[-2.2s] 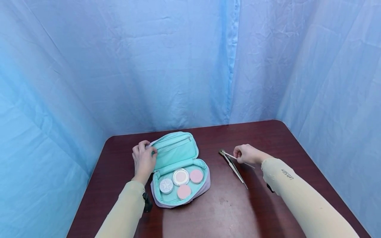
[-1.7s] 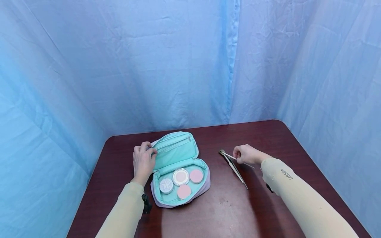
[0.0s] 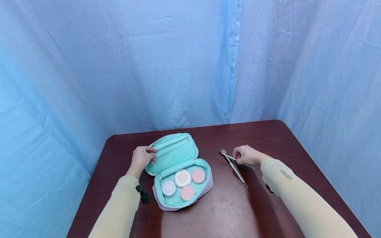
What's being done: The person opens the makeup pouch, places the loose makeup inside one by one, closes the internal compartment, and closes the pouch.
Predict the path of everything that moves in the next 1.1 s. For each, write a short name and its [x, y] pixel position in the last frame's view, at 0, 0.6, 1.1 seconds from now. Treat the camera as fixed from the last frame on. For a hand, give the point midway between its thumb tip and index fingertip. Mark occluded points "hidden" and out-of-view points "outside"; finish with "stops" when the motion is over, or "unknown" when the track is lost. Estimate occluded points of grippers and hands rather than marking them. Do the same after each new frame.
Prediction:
thin white makeup brush: [238, 160] [221, 154] [206, 151]
left hand: [157, 153] [161, 154] [166, 154]
right hand: [238, 159] [221, 154] [207, 151]

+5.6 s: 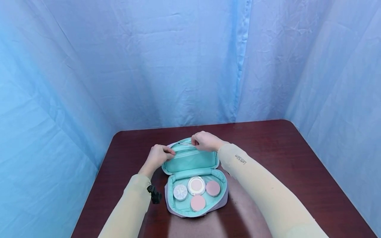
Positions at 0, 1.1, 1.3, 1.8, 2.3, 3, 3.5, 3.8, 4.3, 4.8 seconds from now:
thin white makeup brush: [195, 146] [195, 149] [196, 149] [195, 151] [195, 155] stops
right hand: [197, 146] [198, 148] [198, 149] [196, 150] [197, 148] [219, 144] [230, 151] [236, 156] [237, 160] [235, 162]

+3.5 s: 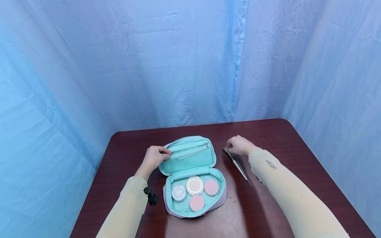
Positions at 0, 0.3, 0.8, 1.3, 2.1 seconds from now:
large fluffy makeup brush: [236, 164] [236, 164] [235, 164] [234, 163] [231, 152]
right hand: [228, 150] [234, 155] [235, 159] [233, 161] [231, 150]

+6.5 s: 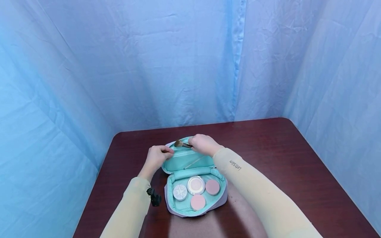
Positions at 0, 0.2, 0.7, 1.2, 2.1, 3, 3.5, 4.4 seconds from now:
large fluffy makeup brush: [193, 147] [193, 148] [193, 149] [191, 150] [193, 159] stops
right hand: [194, 148] [194, 148] [195, 150] [195, 152] [197, 153] [206, 142] [223, 145] [240, 159]

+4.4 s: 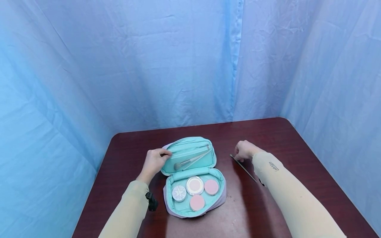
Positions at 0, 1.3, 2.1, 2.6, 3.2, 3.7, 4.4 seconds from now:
thin dark makeup brush: [244, 169] [244, 168] [245, 167] [245, 166] [245, 165] [244, 163] [238, 152]
right hand: [238, 158] [241, 164] [244, 161] [243, 161] [242, 161] [242, 159] [236, 150]

